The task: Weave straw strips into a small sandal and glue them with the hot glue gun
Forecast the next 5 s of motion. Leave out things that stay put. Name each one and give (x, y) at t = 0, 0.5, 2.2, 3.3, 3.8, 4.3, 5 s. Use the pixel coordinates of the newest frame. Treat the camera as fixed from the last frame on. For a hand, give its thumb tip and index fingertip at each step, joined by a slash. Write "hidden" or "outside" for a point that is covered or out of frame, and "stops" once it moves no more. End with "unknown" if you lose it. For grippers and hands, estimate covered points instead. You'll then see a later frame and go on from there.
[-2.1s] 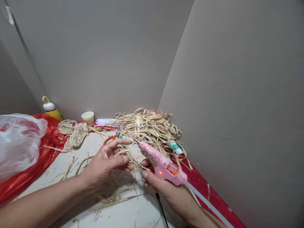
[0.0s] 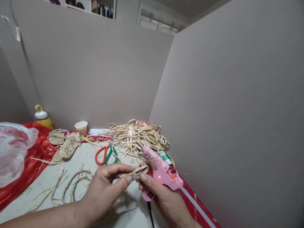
pink hot glue gun: (161, 171) (159, 173) (163, 183) (163, 183) (164, 183) (166, 179) (168, 174)
braided straw rope with coiled end: (136, 172) (138, 175) (125, 161) (127, 161) (126, 161) (126, 167) (136, 194)
left hand: (134, 177)/(136, 173) (139, 187)/(129, 185) (129, 154)/(131, 150) (131, 157)/(131, 152) (131, 157)/(129, 155) (133, 161)/(131, 161) (142, 188)/(144, 192)
right hand: (141, 173)/(140, 177) (137, 176)/(135, 171) (145, 183)/(144, 175) (145, 178)/(142, 184) (144, 179)/(144, 187) unknown

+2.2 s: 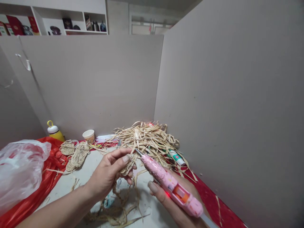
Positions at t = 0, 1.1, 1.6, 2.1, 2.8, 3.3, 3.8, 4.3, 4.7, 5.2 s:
pink hot glue gun: (169, 184) (169, 184) (170, 184) (171, 180) (173, 174) (186, 168) (185, 166) (187, 175) (163, 177) (168, 176)
braided straw rope with coiled end: (128, 165) (130, 165) (130, 165) (130, 171) (142, 197) (149, 173) (146, 165) (141, 173) (139, 177) (144, 175)
left hand: (131, 157)/(134, 153) (134, 160)/(134, 156) (133, 160)/(133, 158) (135, 164)/(135, 164) (146, 190)/(150, 195) (141, 186)/(141, 177) (138, 171)/(134, 174) (139, 179)/(135, 181) (142, 184)/(140, 186) (142, 169)/(139, 175)
right hand: (149, 185)/(148, 177) (149, 180)/(148, 187) (149, 181)/(150, 190) unknown

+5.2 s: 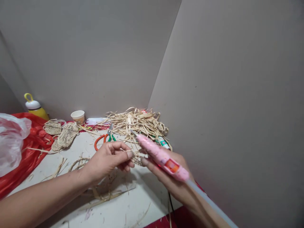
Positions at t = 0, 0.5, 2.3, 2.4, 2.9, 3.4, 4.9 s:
pink hot glue gun: (162, 158) (169, 160) (172, 174) (164, 175) (149, 177) (147, 174) (156, 175)
braided straw rope with coiled end: (138, 157) (133, 148) (122, 133) (122, 129) (125, 133) stops
left hand: (136, 152)/(132, 157) (126, 142)/(124, 144) (118, 134)/(116, 132) (118, 133)/(116, 131) (119, 138)/(117, 134) stops
right hand: (143, 158)/(141, 150) (148, 151)/(146, 148) (143, 166)/(146, 159) (140, 170)/(141, 163) (132, 173)/(133, 172) (132, 171)/(135, 172) (137, 169)/(135, 168)

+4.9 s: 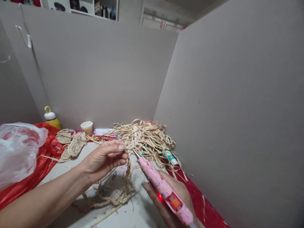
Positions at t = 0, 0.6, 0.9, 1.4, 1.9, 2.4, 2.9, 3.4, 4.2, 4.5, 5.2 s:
pink hot glue gun: (163, 189) (147, 174) (148, 185) stops
braided straw rope with coiled end: (131, 147) (106, 156) (103, 161) (114, 173) (119, 159) (117, 155) (121, 155) (113, 161) (120, 167) (123, 169) (124, 166)
left hand: (127, 149)/(124, 146) (111, 142)/(110, 141) (109, 157)/(112, 155) (107, 175)/(114, 174) (117, 158)/(117, 159) (118, 154)/(118, 156) (122, 156)/(120, 158) (116, 159)/(114, 158) (124, 165)/(122, 164) (124, 162)/(122, 165) (119, 152)/(121, 151)
right hand: (144, 183)/(142, 182) (152, 176)/(152, 177) (152, 165)/(150, 158) (129, 176)/(128, 186) (126, 166)/(136, 174) (122, 160)/(131, 170) (123, 159)/(129, 168) unknown

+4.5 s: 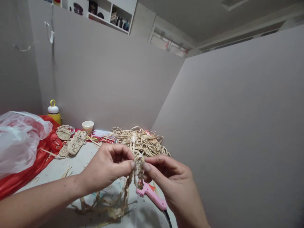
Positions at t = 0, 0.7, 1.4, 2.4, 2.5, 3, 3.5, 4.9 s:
braided straw rope with coiled end: (139, 170) (142, 168) (178, 165) (119, 202) (119, 202) (119, 202) (119, 202) (119, 176)
left hand: (137, 165)/(135, 167) (135, 155)/(134, 154) (130, 140)/(123, 143) (104, 161)/(108, 169) (105, 161)/(109, 167) (103, 169)/(115, 179) (107, 175)/(117, 167) (117, 171)/(111, 168)
right hand: (142, 164)/(142, 165) (146, 161)/(147, 163) (178, 156)/(176, 154) (126, 156)/(124, 157) (120, 161)/(118, 163) (112, 176)/(116, 175) (135, 162)/(132, 171) (129, 168)/(130, 169)

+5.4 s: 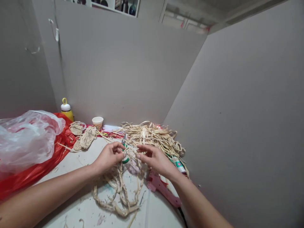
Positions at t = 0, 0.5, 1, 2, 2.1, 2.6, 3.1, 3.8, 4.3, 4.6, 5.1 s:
braided straw rope with coiled end: (131, 155) (128, 153) (97, 145) (94, 143) (93, 144) (95, 145) (97, 145) (97, 138) (99, 137) (98, 139) (85, 138)
left hand: (128, 156)/(126, 151) (125, 151)/(125, 148) (100, 143)/(99, 143) (94, 138)/(93, 138) (94, 138)/(94, 139) (97, 145)/(97, 145) (97, 138)/(96, 138) (91, 132)/(92, 128) (88, 136)/(97, 124) (100, 147)/(99, 121) (94, 137)/(94, 119)
right hand: (136, 154)/(135, 147) (127, 154)/(125, 154) (98, 141)/(92, 134) (105, 133)/(91, 135) (101, 136)/(88, 138) (96, 144)/(90, 151) (105, 137)/(99, 137) (98, 153)/(100, 151) (101, 154)/(107, 153) (98, 157)/(107, 155) (116, 145)/(118, 131)

